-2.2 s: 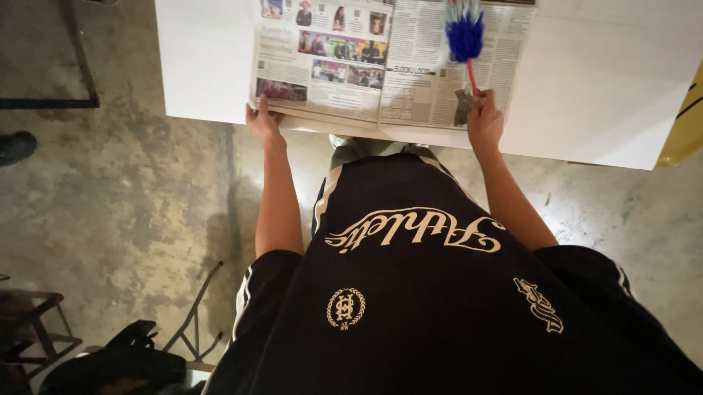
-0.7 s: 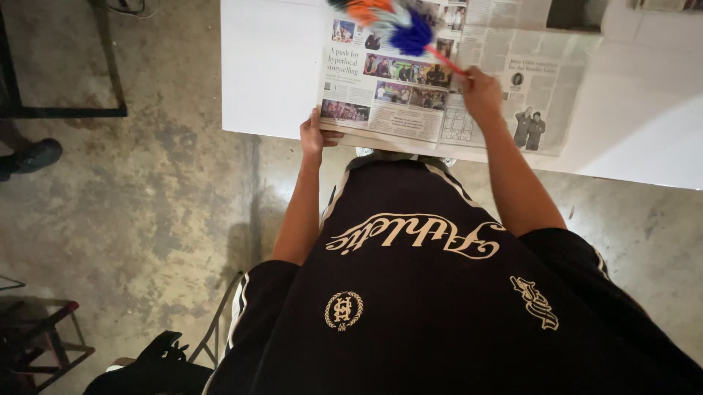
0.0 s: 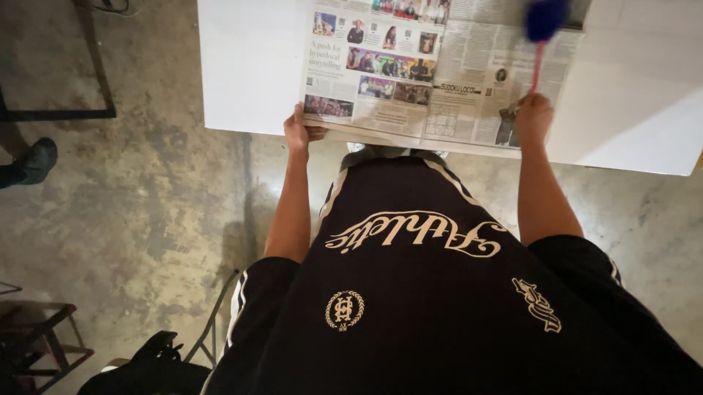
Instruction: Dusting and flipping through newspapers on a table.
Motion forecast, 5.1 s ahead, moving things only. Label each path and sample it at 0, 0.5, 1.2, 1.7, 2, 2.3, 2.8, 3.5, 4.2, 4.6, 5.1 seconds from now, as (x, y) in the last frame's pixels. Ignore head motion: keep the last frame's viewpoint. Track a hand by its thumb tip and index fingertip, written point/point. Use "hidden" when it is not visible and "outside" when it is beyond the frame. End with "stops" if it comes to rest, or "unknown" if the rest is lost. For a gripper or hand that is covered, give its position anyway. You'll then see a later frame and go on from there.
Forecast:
multicolored feather duster with red handle: (546, 19) (510, 61) (554, 58) (538, 56) (542, 50) (538, 50) (541, 49) (580, 17) (511, 16) (520, 18) (378, 100)
newspaper with photos, sudoku and blue illustration: (439, 49) (436, 53) (396, 31) (396, 31) (396, 31) (390, 26) (387, 32) (403, 33) (427, 54) (429, 43) (428, 50)
left hand: (298, 103)/(313, 111) (314, 112)/(284, 95) (350, 104)/(339, 90) (441, 136)/(439, 110) (433, 145)/(443, 124) (435, 123)/(433, 121) (426, 96)/(421, 108) (369, 62)/(366, 52) (291, 84)/(300, 77) (288, 101)/(292, 100) (295, 102)/(302, 99)
right hand: (531, 94)/(522, 103) (527, 121)/(527, 129) (542, 125)/(539, 145) (543, 121)/(535, 142) (539, 115)/(529, 138) (538, 114)/(527, 137) (540, 113)/(529, 136) (555, 96)/(537, 122) (482, 92)/(471, 98) (489, 88)/(478, 98) (429, 122)/(433, 121)

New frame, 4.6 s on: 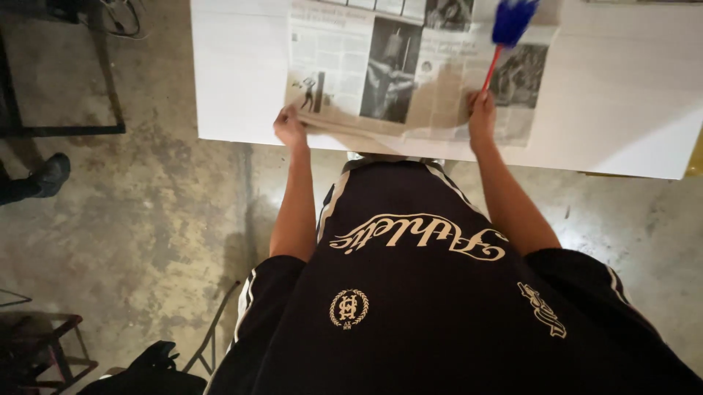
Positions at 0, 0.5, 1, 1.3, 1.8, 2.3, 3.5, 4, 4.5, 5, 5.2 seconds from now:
multicolored feather duster with red handle: (512, 21) (374, 104) (404, 83) (467, 28) (428, 32) (451, 34) (501, 85) (533, 71) (534, 79) (475, 64) (425, 62)
newspaper with photos, sudoku and blue illustration: (423, 44) (423, 51) (426, 54) (425, 52) (417, 55) (417, 51) (400, 38) (400, 38) (366, 25) (316, 47) (329, 60)
left hand: (286, 106)/(290, 105) (293, 107)/(300, 105) (298, 103)/(302, 101) (299, 105)/(300, 103) (298, 108)/(301, 104) (295, 109)/(292, 98) (417, 128)/(422, 119) (443, 125)/(451, 100) (375, 82)/(381, 77) (270, 118)/(272, 112) (266, 121)/(269, 122)
right hand: (484, 89)/(474, 99) (426, 124)/(430, 123) (458, 113)/(464, 114) (466, 83)/(469, 84) (428, 52)/(429, 53) (468, 60)/(463, 63) (536, 134)/(538, 141) (525, 133)/(517, 148) (526, 141)/(517, 155) (488, 127)/(480, 141) (458, 119)/(453, 125)

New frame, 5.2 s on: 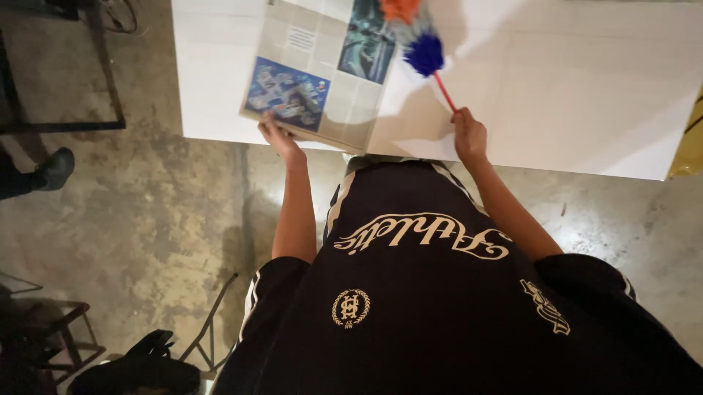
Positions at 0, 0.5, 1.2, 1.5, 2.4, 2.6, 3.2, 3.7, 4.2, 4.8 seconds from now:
multicolored feather duster with red handle: (424, 54) (436, 32) (469, 34) (501, 27) outside stops
newspaper with photos, sudoku and blue illustration: (327, 53) (345, 63) (365, 67) (368, 66) (419, 46) (416, 51) (399, 51) (420, 38) (412, 46) outside
left hand: (268, 115)/(271, 116) (283, 113)/(290, 123) (302, 112)/(284, 105) (312, 115)/(299, 120) (295, 52)/(315, 43) (322, 44)/(330, 43) (393, 114)/(412, 74) (343, 31)/(360, 23) (340, 96)/(336, 88) (441, 18)/outside
right hand: (459, 113)/(454, 119) (474, 99)/(468, 96) (474, 67)/(467, 75) (507, 93)/(501, 96) (449, 92)/(456, 83) (468, 84)/(463, 93) (440, 85)/(433, 78) (423, 91)/(419, 92) (460, 97)/(457, 85) (591, 17)/(594, 11)

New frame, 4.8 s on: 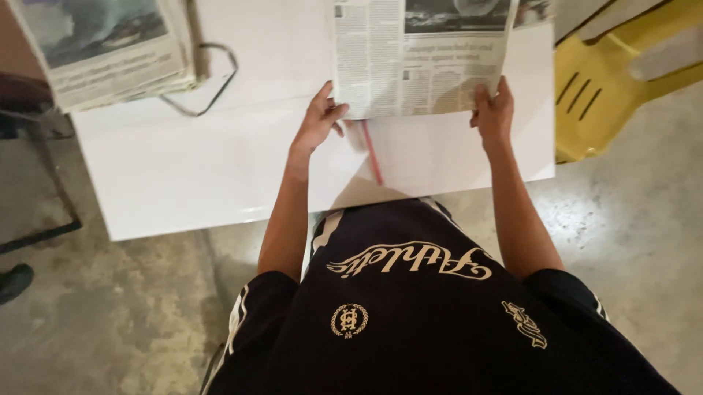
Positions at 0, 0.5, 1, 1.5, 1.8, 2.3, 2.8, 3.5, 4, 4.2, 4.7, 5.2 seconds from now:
newspaper with photos, sudoku and blue illustration: (423, 46) outside (494, 0) stops
Manila Bulletin newspaper with smoke photo: (99, 33) (99, 33) (99, 33) (99, 33) (99, 33) (157, 43) (190, 48) (246, 66) (324, 98) (328, 99) (331, 81) (335, 74)
newspaper with 'Sea code pushed anew' headline: hidden hidden hidden hidden hidden hidden (178, 62) (178, 62) (178, 62) (192, 52) (141, 9) (110, 37)
left hand: (347, 106)/(343, 81) (418, 31)/outside (409, 74)/(409, 48) (320, 114)/(326, 100) (214, 124)/(211, 112) (149, 100)/(120, 71) (156, 90)/(141, 79) (209, 113)/(208, 105) (244, 103)/(245, 98) (234, 91)/(237, 90) (182, 53)/(184, 56) (271, 83)/(265, 74)
right hand: (479, 86)/(481, 79) (543, 3)/outside (502, 36)/(518, 18) (390, 53)/(390, 43) (288, 79)/(283, 72) (241, 73)/(217, 46) (259, 83)/(261, 79) (306, 97)/(307, 91) (372, 146)/(376, 139) (379, 138)/(381, 128) (383, 118)/(399, 95) (398, 97)/(405, 99)

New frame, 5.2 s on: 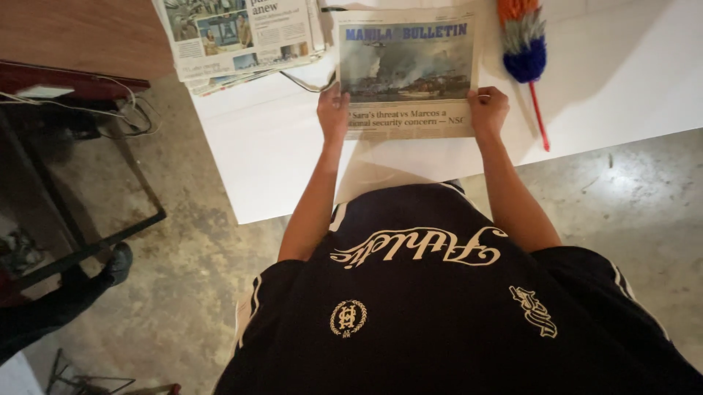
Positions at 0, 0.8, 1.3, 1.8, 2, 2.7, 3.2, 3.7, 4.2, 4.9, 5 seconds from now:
multicolored feather duster with red handle: (525, 60) (525, 60) (525, 60) (525, 60) (525, 60) (425, 74) (434, 30) (442, 68) (499, 84) (407, 77) (453, 38)
Manila Bulletin newspaper with smoke photo: (405, 75) (468, 77) (456, 62) (397, 71) (380, 69) (414, 62) stops
left hand: (343, 91)/(336, 83) (402, 76)/(399, 74) (410, 106)/(405, 90) (322, 54)/(311, 42) (312, 53)/(289, 45) (346, 92)/(330, 69) (389, 140)/(366, 108) (368, 141)/(370, 116) (375, 139)/(342, 119) (365, 143)/(347, 132) (365, 145)/(348, 133)
right hand: (471, 91)/(477, 91) (493, 73)/(519, 22) unknown

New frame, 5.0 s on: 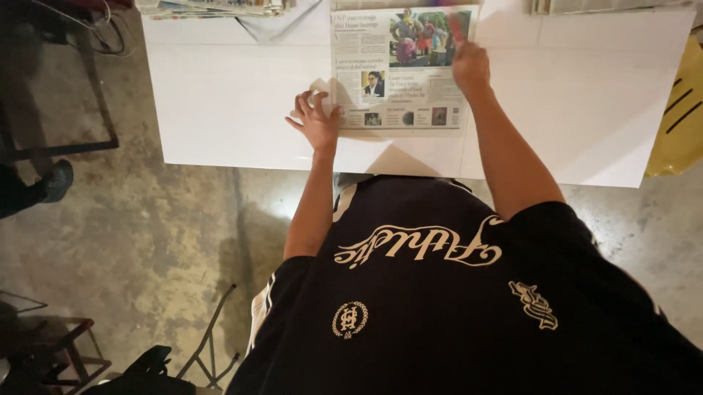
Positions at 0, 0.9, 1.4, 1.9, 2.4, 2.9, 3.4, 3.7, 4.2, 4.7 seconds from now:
multicolored feather duster with red handle: (450, 9) (501, 21) (512, 25) (452, 65) (390, 130) (383, 43) (363, 11) (454, 14) (425, 83) (465, 127)
Manila Bulletin newspaper with smoke photo: (401, 33) (401, 33) (401, 40) (379, 54) (393, 60) (392, 61) (378, 53) (385, 58) (388, 53) (379, 44)
left hand: (341, 111)/(325, 94) (424, 126)/(426, 110) (366, 93)/(365, 90) (271, 122)/(270, 117) (284, 127)/(294, 124) (289, 124)/(303, 123) (290, 127)/(304, 132) (290, 128)/(309, 127) (284, 123)/(299, 126) (285, 117)/(271, 116)
right hand: (455, 50)/(460, 58) (499, 92)/(491, 107) (507, 93)/(497, 110) (488, 108)/(490, 112) (449, 135)/(452, 132) (421, 96)/(423, 96) (395, 56)/(397, 59) (451, 60)/(448, 70) (480, 116)/(486, 121) (518, 145)/(519, 150)

